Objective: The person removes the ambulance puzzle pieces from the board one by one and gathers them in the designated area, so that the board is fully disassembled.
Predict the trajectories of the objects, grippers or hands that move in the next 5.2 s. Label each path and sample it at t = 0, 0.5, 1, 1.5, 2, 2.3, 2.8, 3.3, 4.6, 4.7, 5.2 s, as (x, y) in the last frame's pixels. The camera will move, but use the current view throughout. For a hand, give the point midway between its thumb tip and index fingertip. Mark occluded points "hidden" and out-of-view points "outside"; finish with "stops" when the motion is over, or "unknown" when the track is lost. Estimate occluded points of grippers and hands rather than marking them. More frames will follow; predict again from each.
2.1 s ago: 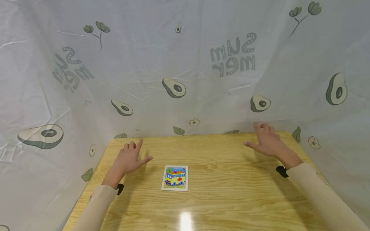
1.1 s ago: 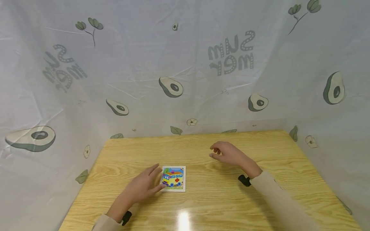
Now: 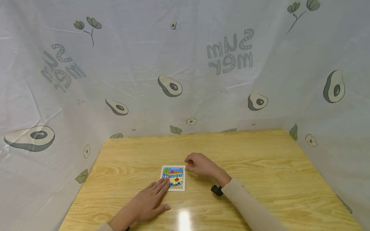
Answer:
blue puzzle piece with orange stripe: (180, 170) (180, 170) (180, 170) (180, 170) (180, 170) (180, 170) (180, 170) (180, 170) (199, 160) (204, 159) (227, 155)
right hand: (189, 166) (185, 170) (183, 172) (184, 172) (184, 172) (184, 172) (185, 172) (184, 171) (205, 158) (209, 156) (232, 153)

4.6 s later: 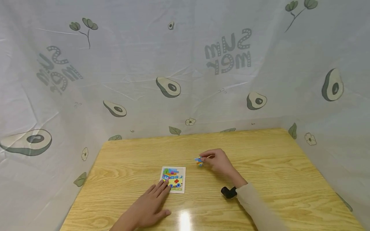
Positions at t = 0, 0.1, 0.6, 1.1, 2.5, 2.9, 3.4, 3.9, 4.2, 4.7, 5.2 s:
blue puzzle piece with orange stripe: (199, 161) (204, 160) (227, 155) (243, 158) (250, 161) stops
right hand: (204, 158) (209, 157) (232, 153) (247, 154) (254, 158) (256, 160) (242, 151) (210, 155) (195, 159) (182, 168) (177, 170)

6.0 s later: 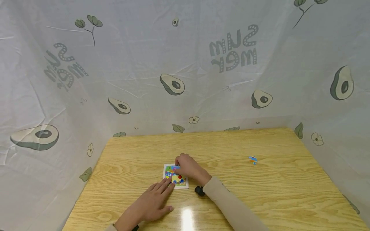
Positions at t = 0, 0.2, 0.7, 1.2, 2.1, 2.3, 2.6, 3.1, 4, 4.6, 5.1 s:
blue puzzle piece with pink spot: (175, 168) (175, 168) (175, 168) (175, 168) (174, 168) (175, 168) (174, 169) (175, 169) (191, 160) (218, 156) (233, 157)
right hand: (179, 169) (179, 169) (179, 168) (179, 169) (179, 169) (178, 168) (179, 168) (182, 169) (198, 157) (225, 154) (240, 157)

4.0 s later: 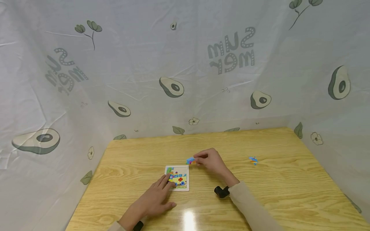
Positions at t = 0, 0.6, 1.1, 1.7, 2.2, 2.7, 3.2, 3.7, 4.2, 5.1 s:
blue puzzle piece with pink spot: (191, 161) (218, 157) (233, 158) (237, 160) stops
right hand: (198, 159) (225, 155) (241, 157) (245, 160) (244, 160) (242, 161) (241, 162) (222, 160) (192, 166) (175, 171)

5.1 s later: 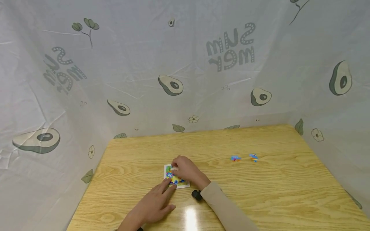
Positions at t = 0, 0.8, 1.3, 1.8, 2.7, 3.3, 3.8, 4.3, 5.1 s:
puzzle piece with green tree: (169, 169) (169, 169) (169, 168) (169, 169) (173, 163) (188, 157) (208, 154) (218, 157) (218, 158)
right hand: (175, 169) (173, 169) (173, 169) (173, 167) (178, 160) (195, 155) (214, 151) (223, 154) (224, 156)

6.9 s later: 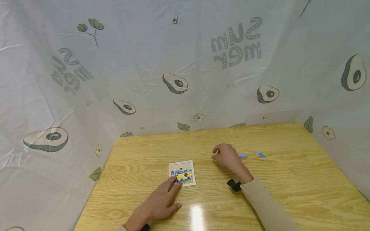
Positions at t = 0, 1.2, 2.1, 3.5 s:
right hand: (216, 155) (193, 172) stops

